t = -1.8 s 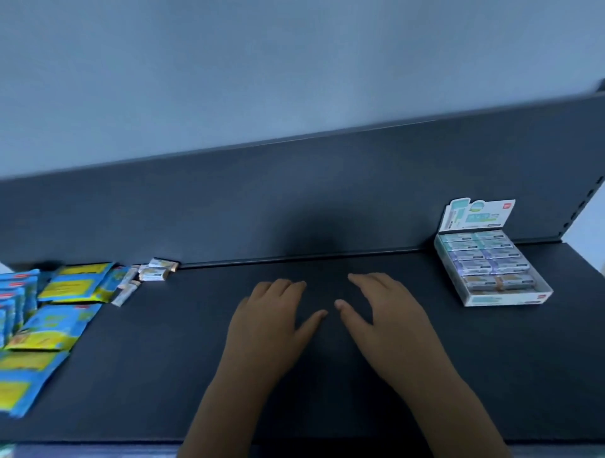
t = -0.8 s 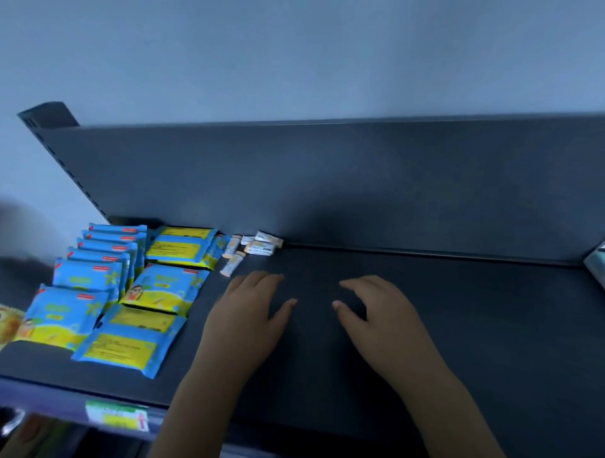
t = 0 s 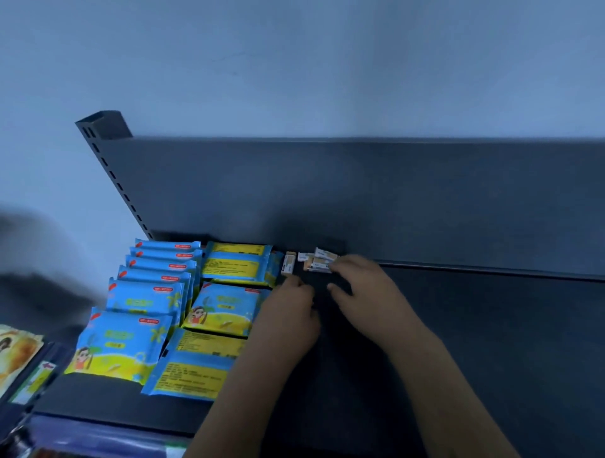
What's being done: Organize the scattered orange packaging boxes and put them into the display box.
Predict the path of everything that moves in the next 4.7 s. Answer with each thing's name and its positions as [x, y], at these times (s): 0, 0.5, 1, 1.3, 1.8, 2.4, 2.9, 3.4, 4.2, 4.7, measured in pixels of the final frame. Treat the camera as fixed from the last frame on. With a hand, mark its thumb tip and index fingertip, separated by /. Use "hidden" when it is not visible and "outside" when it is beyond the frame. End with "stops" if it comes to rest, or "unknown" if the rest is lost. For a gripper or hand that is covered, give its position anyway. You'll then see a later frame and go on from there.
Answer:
small orange and white box: [300, 292] [301, 302] [301, 293] [305, 295] [317, 288] [332, 285] [364, 304] [518, 323] outside outside
small orange and white box: [320, 263] [319, 271] [325, 284] [331, 298] [365, 283] [373, 291] [417, 300] [577, 322] outside outside
left hand: [307, 309]/[309, 308] [291, 302]/[304, 294] [295, 293]/[300, 285] [302, 291]/[301, 291] [314, 286]/[311, 282] [325, 294]/[329, 276] [356, 315]/[361, 297] [527, 334]/[530, 318] outside outside
right hand: [332, 285]/[328, 265] [327, 284]/[332, 286] [340, 289]/[336, 287] [336, 298]/[339, 297] [376, 290]/[371, 283] [385, 304]/[380, 290] [434, 315]/[431, 290] outside outside outside

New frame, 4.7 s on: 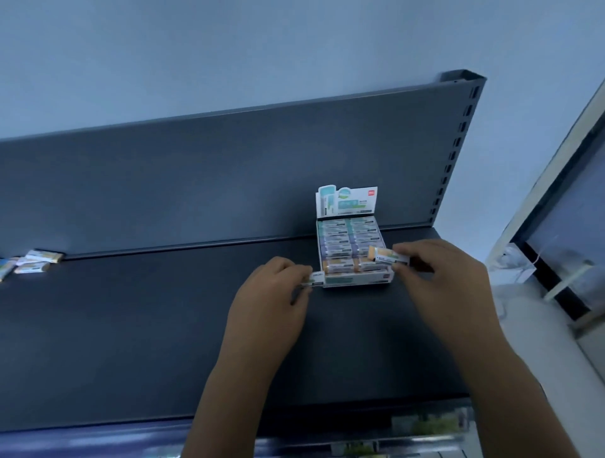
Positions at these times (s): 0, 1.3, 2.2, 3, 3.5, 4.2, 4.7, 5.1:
small orange and white box: [313, 280] [346, 265] [342, 273] hidden hidden hidden [341, 272] [341, 272]
small orange and white box: [389, 256] [391, 247] [393, 250] [381, 265] [373, 272] stops
left hand: [304, 287]/[311, 270] [324, 275]/[343, 260] [348, 277]/[345, 273] [362, 287]/[360, 268] [363, 287]/[363, 279] [362, 300]/[354, 270] [309, 296]/[286, 267] [215, 307]/[203, 275]
right hand: [399, 269]/[396, 249] [404, 251]/[397, 234] [406, 251]/[398, 236] [403, 269]/[392, 265] [376, 275]/[383, 284] [377, 289]/[378, 275] [343, 275]/[348, 245] [234, 297]/[254, 258]

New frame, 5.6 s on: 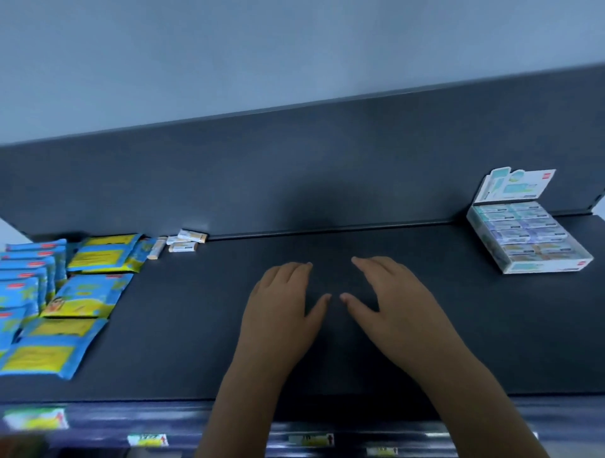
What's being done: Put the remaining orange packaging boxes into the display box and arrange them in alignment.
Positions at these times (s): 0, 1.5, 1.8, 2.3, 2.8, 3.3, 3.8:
small orange and white box: [157, 248] hidden hidden [169, 286] [168, 288] [179, 286] [247, 277]
small orange and white box: [182, 247] [180, 249] [184, 257] [192, 271] [195, 277] [211, 284] [297, 267]
left hand: [327, 296]/[308, 265] [144, 270]/[155, 265] [143, 277]/[152, 274] [159, 281]/[156, 275] [155, 285]/[156, 283] [169, 290]/[175, 279] [238, 284]/[242, 270]
right hand: [344, 293]/[355, 253] [181, 263]/[180, 263] [184, 267]/[187, 262] [192, 276]/[195, 278] [195, 283]/[192, 277] [208, 285]/[209, 286] [305, 273]/[297, 264]

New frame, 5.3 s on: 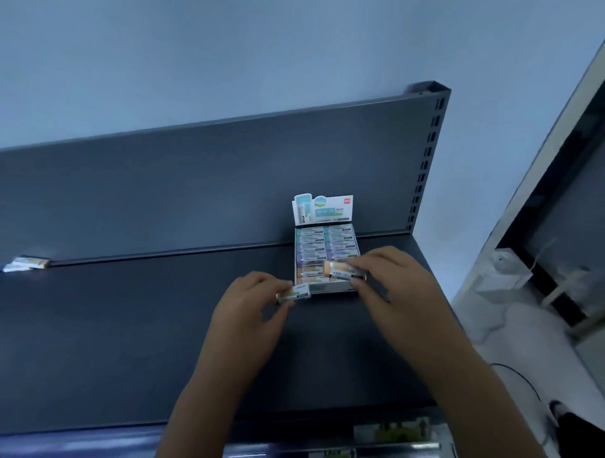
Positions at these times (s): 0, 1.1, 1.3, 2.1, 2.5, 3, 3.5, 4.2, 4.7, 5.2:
small orange and white box: [293, 295] [316, 269] stops
small orange and white box: [344, 271] [363, 257] [354, 266] [345, 265] stops
small orange and white box: [16, 267] [16, 267] [16, 267] [16, 267] [16, 267] [16, 267] [16, 267] [16, 267] [20, 266] [10, 286]
small orange and white box: [32, 262] [32, 262] [32, 262] [32, 262] [32, 262] [32, 262] [32, 262] [32, 262] [31, 263] [60, 288]
left hand: [288, 305]/[291, 289] [305, 271]/[302, 273] [303, 270]/[306, 270] [325, 281]/[314, 260] [307, 289]/[293, 260] [219, 297]/[199, 276] [82, 309]/[91, 295] outside outside outside
right hand: [357, 282]/[351, 263] [375, 259]/[366, 246] [365, 267]/[360, 257] [343, 268]/[352, 268] [350, 272]/[354, 261] [240, 291]/[253, 260] [102, 306]/[131, 272] outside/[12, 271] [4, 276]/[10, 269] [41, 290]/[41, 293]

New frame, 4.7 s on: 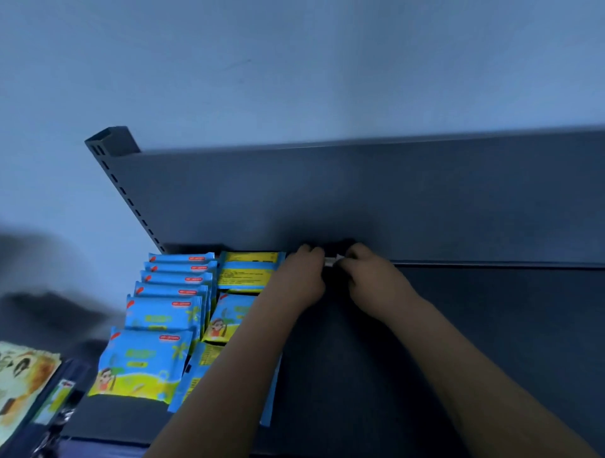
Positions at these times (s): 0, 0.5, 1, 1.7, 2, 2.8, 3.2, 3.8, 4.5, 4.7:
small orange and white box: [329, 262] [336, 284] [341, 294] [394, 302] [490, 308] outside outside outside outside outside
small orange and white box: [341, 260] [379, 291] [392, 299] [459, 310] [551, 315] outside outside outside outside outside
left hand: [315, 278]/[317, 265] [325, 282]/[332, 282] [341, 294]/[334, 288] [394, 309]/[396, 287] [497, 316]/[493, 294] outside outside outside outside outside
right hand: [353, 274]/[340, 266] [394, 294]/[388, 297] [395, 303]/[392, 299] [461, 324]/[458, 303] [561, 330]/[556, 309] outside outside outside outside outside

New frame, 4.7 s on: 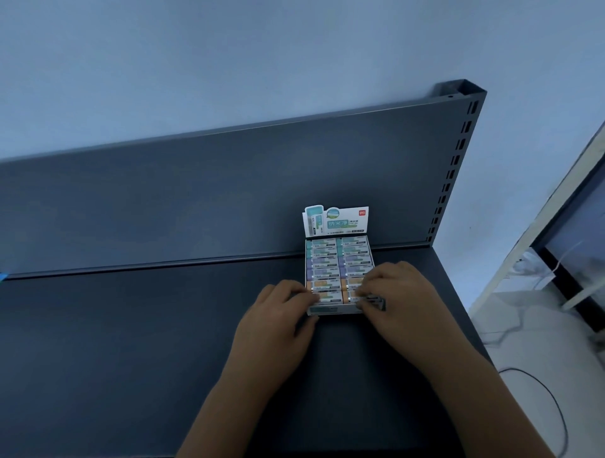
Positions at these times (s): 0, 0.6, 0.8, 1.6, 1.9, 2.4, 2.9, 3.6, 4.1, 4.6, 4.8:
left hand: [312, 317]/[318, 295] [351, 311]/[316, 243] [354, 314]/[318, 235] [328, 260]/[322, 238] [327, 258]/[326, 231] [337, 302]/[332, 265] [328, 309]/[327, 264] [327, 249]/[329, 240] [325, 260]/[332, 246] [329, 286]/[324, 260] [339, 313]/[329, 269]
right hand: [361, 306]/[359, 295] [346, 314]/[365, 240] [343, 317]/[370, 229] [345, 273]/[345, 239] [347, 261]/[346, 230] [348, 301]/[348, 259] [367, 309]/[360, 264] [368, 245]/[351, 242] [372, 255]/[356, 248] [370, 279]/[362, 266] [359, 294]/[359, 274]

